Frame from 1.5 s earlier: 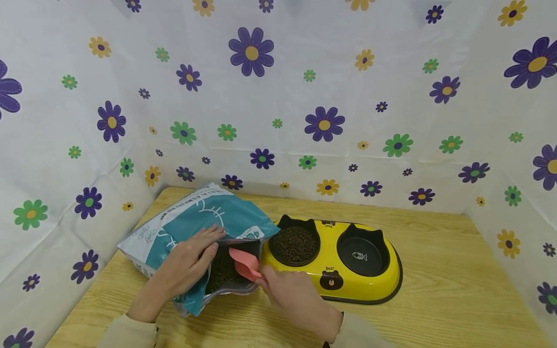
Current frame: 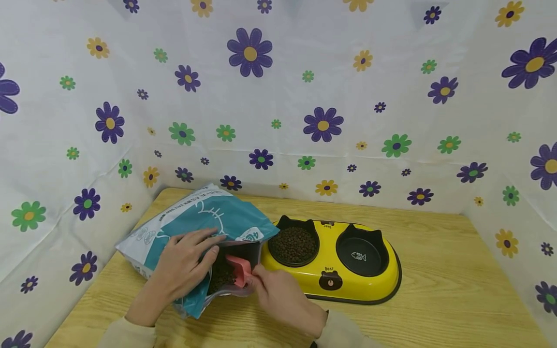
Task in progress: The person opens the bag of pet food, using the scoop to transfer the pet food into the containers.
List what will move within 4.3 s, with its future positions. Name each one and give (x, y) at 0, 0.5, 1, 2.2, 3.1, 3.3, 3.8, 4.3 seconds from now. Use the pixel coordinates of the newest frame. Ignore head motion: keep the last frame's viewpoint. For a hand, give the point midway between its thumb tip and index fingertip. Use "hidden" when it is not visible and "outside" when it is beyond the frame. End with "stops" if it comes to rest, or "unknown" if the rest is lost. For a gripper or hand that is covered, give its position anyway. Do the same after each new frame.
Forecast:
pink plastic scoop: (241, 271) (242, 270) (249, 263) (315, 243) (249, 273) (243, 267) stops
right hand: (243, 275) (246, 270) (262, 265) (315, 255) (263, 282) (253, 278) (248, 274) (250, 276)

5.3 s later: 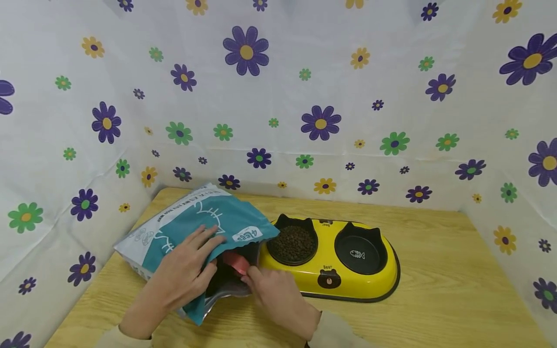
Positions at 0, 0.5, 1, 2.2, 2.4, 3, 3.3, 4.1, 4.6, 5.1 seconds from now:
pink plastic scoop: (238, 263) (240, 270) (239, 271) (281, 263) (305, 254) (360, 245) (369, 249) (374, 243) (322, 258) (252, 276)
right hand: (242, 272) (242, 271) (245, 271) (295, 265) (320, 260) (365, 255) (370, 252) (372, 251) (333, 269) (264, 280)

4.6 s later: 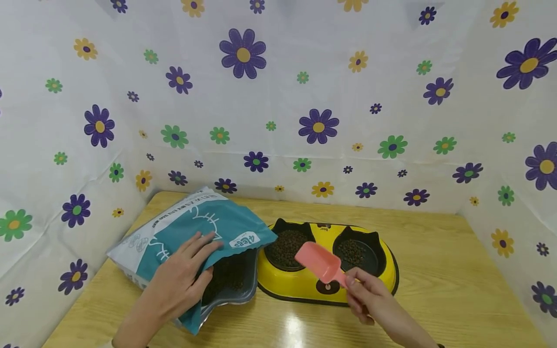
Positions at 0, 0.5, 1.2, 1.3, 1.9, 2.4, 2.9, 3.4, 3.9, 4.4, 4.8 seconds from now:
pink plastic scoop: (321, 263) (249, 282) (239, 265) (240, 265) (239, 274) (237, 275) (239, 269) (255, 270) (298, 255) (341, 251) (365, 253)
right hand: (332, 275) (262, 287) (245, 274) (245, 275) (243, 275) (247, 274) (258, 270) (274, 269) (312, 260) (352, 258) (368, 260)

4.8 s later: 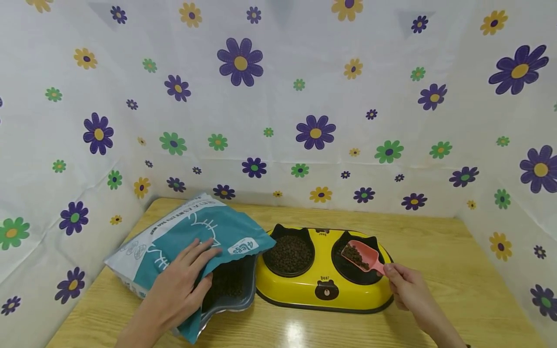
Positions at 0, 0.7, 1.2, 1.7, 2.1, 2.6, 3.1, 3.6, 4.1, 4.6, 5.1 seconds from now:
pink plastic scoop: (364, 257) (368, 261) (370, 256) (372, 251) (361, 253) (283, 278) (248, 273) (238, 267) (236, 272) (237, 279) (234, 283)
right hand: (367, 264) (368, 266) (366, 265) (369, 261) (361, 264) (300, 285) (260, 281) (244, 271) (239, 277) (242, 277) (246, 277)

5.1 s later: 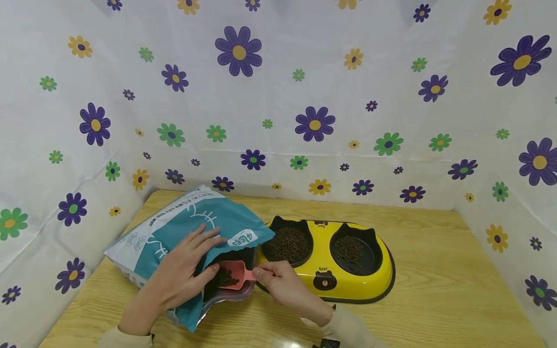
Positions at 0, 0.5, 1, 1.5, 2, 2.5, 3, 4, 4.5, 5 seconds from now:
pink plastic scoop: (233, 275) (246, 276) (284, 265) (341, 252) (367, 250) (367, 248) (369, 246) (347, 244) (276, 279) (244, 286)
right hand: (245, 269) (262, 271) (299, 264) (351, 258) (367, 253) (367, 253) (368, 251) (350, 257) (288, 288) (253, 292)

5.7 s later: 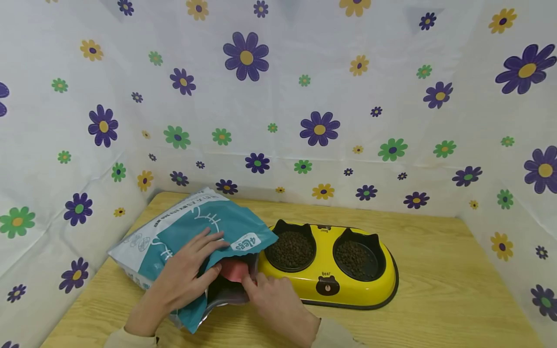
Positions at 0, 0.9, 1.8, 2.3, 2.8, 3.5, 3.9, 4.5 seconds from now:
pink plastic scoop: (236, 272) (240, 278) (235, 282) (229, 282) (242, 272) (234, 280) (233, 275) (258, 271)
right hand: (245, 278) (241, 278) (241, 280) (239, 280) (242, 275) (239, 277) (248, 277) (273, 271)

